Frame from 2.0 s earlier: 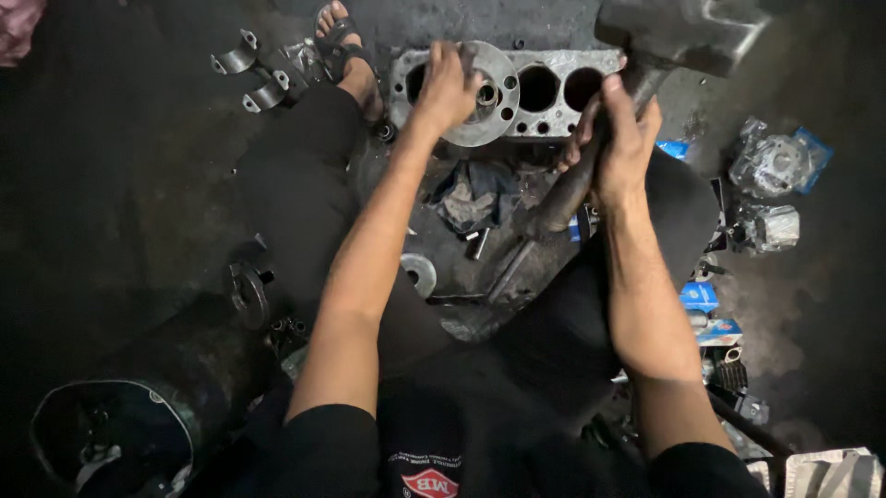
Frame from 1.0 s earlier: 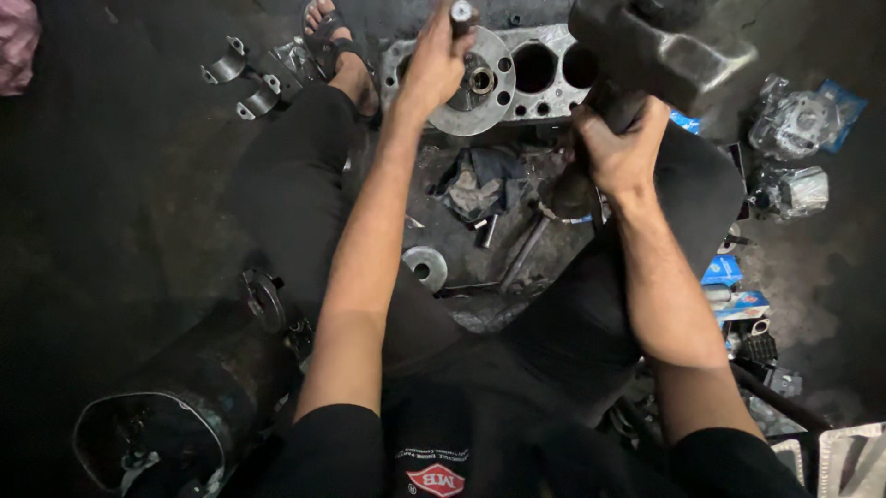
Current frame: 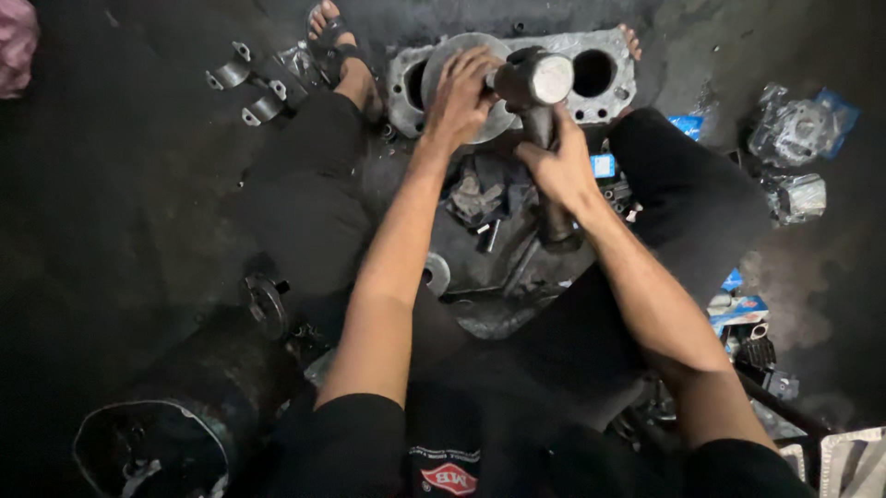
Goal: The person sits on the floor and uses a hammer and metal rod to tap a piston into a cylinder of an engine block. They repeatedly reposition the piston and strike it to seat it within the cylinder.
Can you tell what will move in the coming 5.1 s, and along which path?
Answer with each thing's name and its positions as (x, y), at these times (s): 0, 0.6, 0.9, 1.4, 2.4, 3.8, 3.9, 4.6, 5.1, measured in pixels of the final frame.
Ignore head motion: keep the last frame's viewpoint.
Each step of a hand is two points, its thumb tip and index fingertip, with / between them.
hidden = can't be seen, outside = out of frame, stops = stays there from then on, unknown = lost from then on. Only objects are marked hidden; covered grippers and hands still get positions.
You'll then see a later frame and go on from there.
short-handled sledgehammer: (540, 118) (553, 127) (572, 122) (579, 115) (591, 101) (584, 139) stops
steel rod punch: (491, 82) (507, 89) (515, 93) (523, 96) (393, 35) hidden hidden hidden hidden
small crankshaft with bearing: (455, 48) (455, 48) (455, 48) (455, 48) (455, 48) (492, 67) (491, 73) (528, 91) (519, 113)
left hand: (496, 94)/(501, 61) (513, 111)/(517, 71) (515, 103)/(527, 68) (525, 108)/(533, 73) (405, 3)/(410, 22) (490, 38)/(516, 23) (498, 38)/(520, 18) (535, 68)/(535, 59) (534, 105)/(534, 88)
right hand: (521, 148)/(536, 101) (537, 158)/(551, 117) (552, 156)/(566, 119) (815, 189)/(879, 133) (563, 97)/(568, 104) (756, 262)/(745, 247) (800, 230)/(797, 219) (542, 110)/(529, 133) (505, 120)/(500, 125)

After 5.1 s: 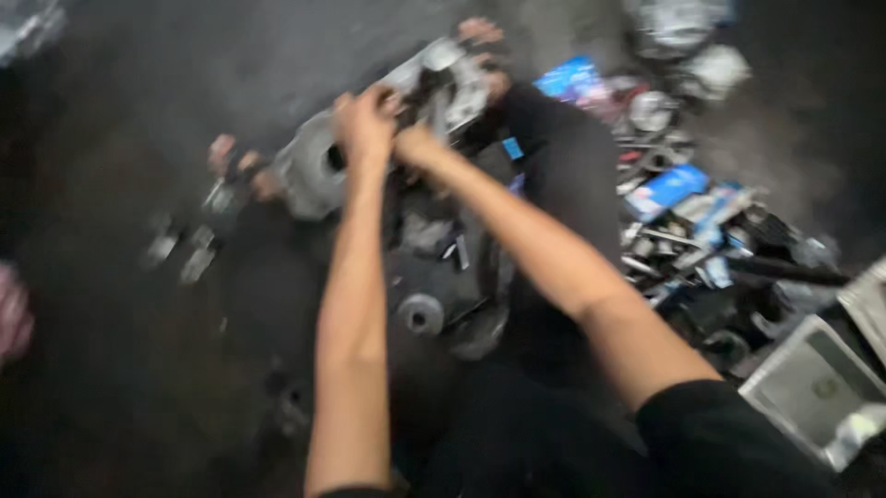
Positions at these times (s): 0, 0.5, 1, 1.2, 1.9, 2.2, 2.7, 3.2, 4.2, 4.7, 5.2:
short-handled sledgehammer: (440, 94) (440, 94) (440, 94) (440, 94) (440, 94) (440, 94) (440, 94) (436, 95) (522, 113) (523, 121) (505, 149)
small crankshaft with bearing: (397, 113) (364, 132) (353, 130) (359, 131) (401, 129) (402, 121) (384, 118) stops
round metal plate with holes: (327, 163) (326, 171) (298, 180) (296, 182) (297, 174) stops
red chisel: hidden (630, 172) (630, 172) (630, 172) (630, 172) (651, 117) outside (285, 81) (376, 127) (383, 128) (396, 120)
left hand: (395, 100)/(387, 86) (363, 149)/(348, 114) (324, 178)/(306, 142) (321, 148)/(313, 118) (408, 122)/(399, 105) (413, 112)/(398, 97) (399, 39)/(386, 5) (276, 60)/(308, 52) (393, 123)/(390, 110) (387, 113)/(380, 92) (402, 99)/(402, 89)
right hand: (373, 127)/(378, 133) (370, 147)/(377, 136) (357, 140)/(364, 133) (328, 131)/(328, 99) (542, 151)/(537, 150) (577, 142)/(569, 146) (672, 52)/(671, 64) (422, 83)/(459, 67) (489, 149)/(487, 130) (488, 164)/(485, 162) (485, 188)/(486, 158)

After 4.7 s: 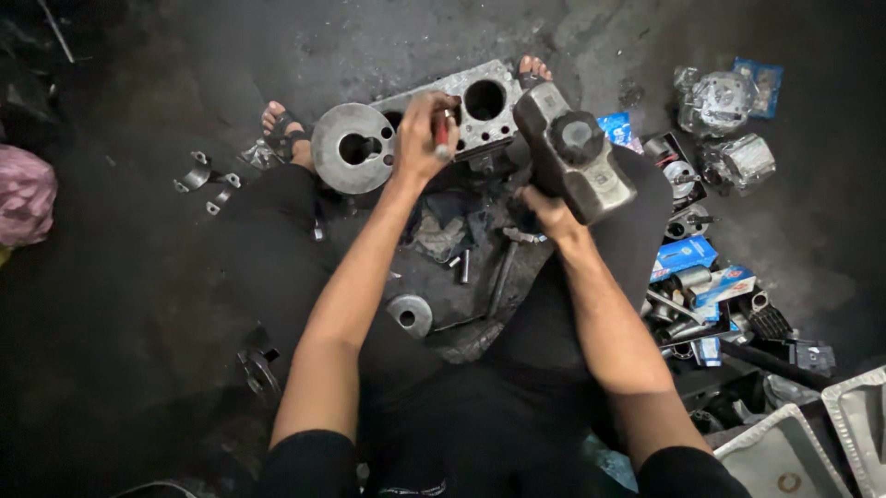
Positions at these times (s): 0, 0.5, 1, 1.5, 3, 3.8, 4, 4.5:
short-handled sledgehammer: (568, 163) (543, 181) (499, 179) (503, 161) (507, 104) (535, 99) (533, 105) (503, 102)
red chisel: (442, 136) (454, 132) (465, 123) (468, 115) (468, 63) (455, 78) (467, 74) (480, 90)
left hand: (449, 123)/(449, 103) (464, 115)/(467, 107) (474, 105)/(473, 106) (479, 97)/(477, 99) (479, 65)/(489, 66) (472, 78)/(479, 81) (478, 76)/(480, 87) (489, 81)/(481, 93)
right hand: (525, 193)/(523, 191) (518, 213)/(526, 186) (495, 218)/(500, 186) (511, 206)/(521, 167) (522, 169)/(527, 138) (527, 170)/(537, 133) (525, 173)/(538, 143) (532, 150)/(528, 159)

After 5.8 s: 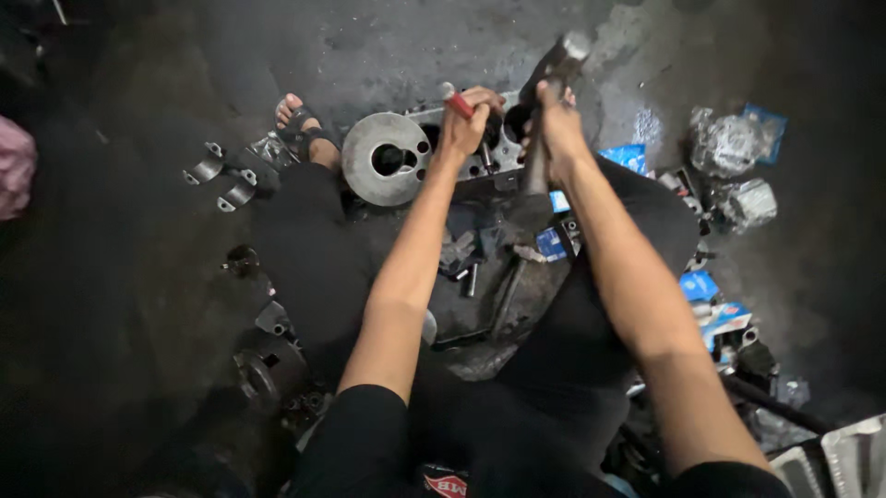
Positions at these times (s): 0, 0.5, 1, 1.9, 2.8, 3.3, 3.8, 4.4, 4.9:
short-handled sledgehammer: (545, 104) (524, 181) stops
small crankshaft with bearing: (486, 138) (487, 137) (478, 160) (462, 104) (462, 175) (381, 129) (384, 147) (428, 139) (414, 154)
round metal plate with holes: (386, 159) (386, 159) (386, 159) (386, 159) (386, 159) (386, 159) (383, 163) (408, 154) (411, 165)
red chisel: (461, 107) (437, 132) (472, 95) (568, 59) (531, 182) (536, 134) (528, 145) (536, 152) (536, 157)
left hand: (491, 99)/(503, 102) (483, 107)/(500, 105) (505, 122)/(497, 92) (457, 79)/(443, 77) (409, 164)/(455, 130) (413, 156)/(370, 98) (391, 160)/(363, 111) (443, 158)/(413, 105) (417, 180)/(406, 128)
right hand: (540, 75)/(530, 107) (500, 106)/(509, 79) (434, 82)/(453, 64) (536, 16)/(536, 17) (510, 146)/(499, 132) (508, 106)/(504, 97) (494, 119)/(492, 114) (490, 127)/(488, 121) (489, 130)/(485, 126)

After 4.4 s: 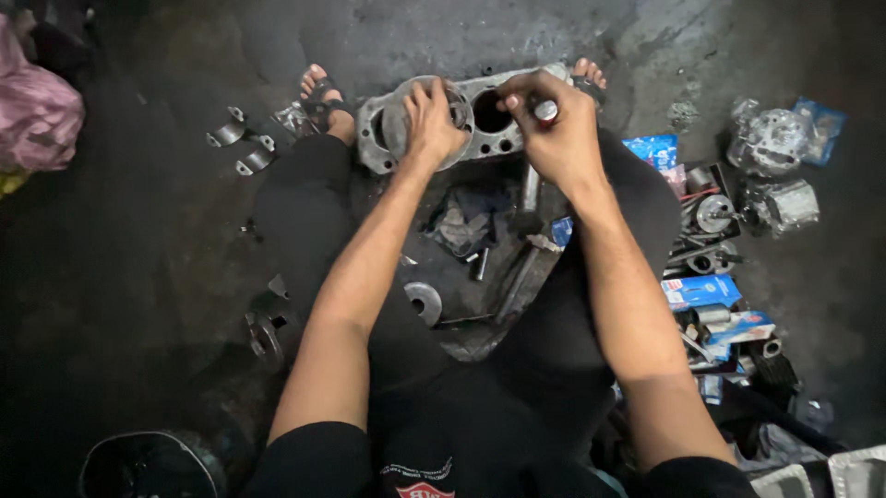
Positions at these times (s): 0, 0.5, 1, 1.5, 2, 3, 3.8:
steel rod punch: hidden hidden hidden hidden hidden (716, 228) (444, 94)
small crankshaft with bearing: (450, 111) (435, 126) (439, 138) stops
red chisel: (545, 115) (544, 118) (738, 313) (666, 373) (628, 334) (628, 334) hidden
left hand: (466, 133)/(439, 76) (439, 155)/(431, 100) (419, 129)/(404, 59) (293, 89)/(286, 64) (306, 107)/(302, 89) (421, 134)/(422, 103) (464, 92)/(464, 78)
right hand: (510, 97)/(508, 90) (507, 98)/(503, 94) (781, 273)/(767, 285) (633, 338)/(649, 321) (620, 321)/(637, 316) (758, 214)/(747, 210) (549, 103)/(550, 101)

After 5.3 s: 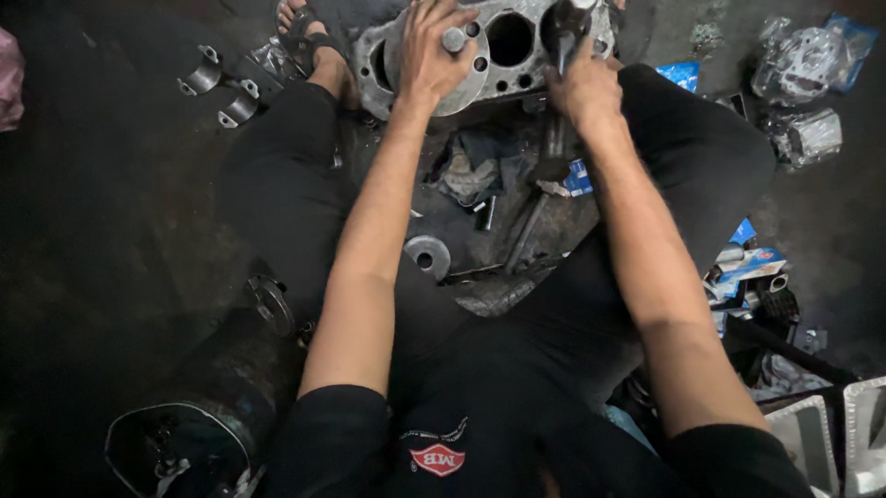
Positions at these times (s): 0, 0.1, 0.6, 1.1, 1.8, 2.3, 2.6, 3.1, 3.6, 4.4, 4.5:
short-handled sledgehammer: (563, 62) (564, 61) (571, 54) (556, 50) (509, 67) (523, 70) (516, 68) (521, 66) (563, 51) (648, 22) (611, 16)
steel rod punch: (454, 41) (455, 41) (461, 44) (468, 42) hidden hidden hidden hidden (504, 37) hidden hidden
left hand: (472, 38)/(475, 12) (473, 38)/(477, 7) (479, 37)/(485, 2) (482, 36)/(484, 3) (492, 52)/(484, 6) (497, 54)/(493, 10) (494, 50)/(495, 17) (496, 51)/(501, 10) (514, 34)/(513, 7) (479, 29)/outside (472, 30)/outside
right hand: (539, 68)/(587, 34) (535, 68)/(588, 42) (540, 59)/(598, 31) (526, 83)/(536, 57) (498, 104)/(509, 75) (507, 102)/(517, 70) (504, 101)/(520, 70) (513, 97)/(521, 76) unknown

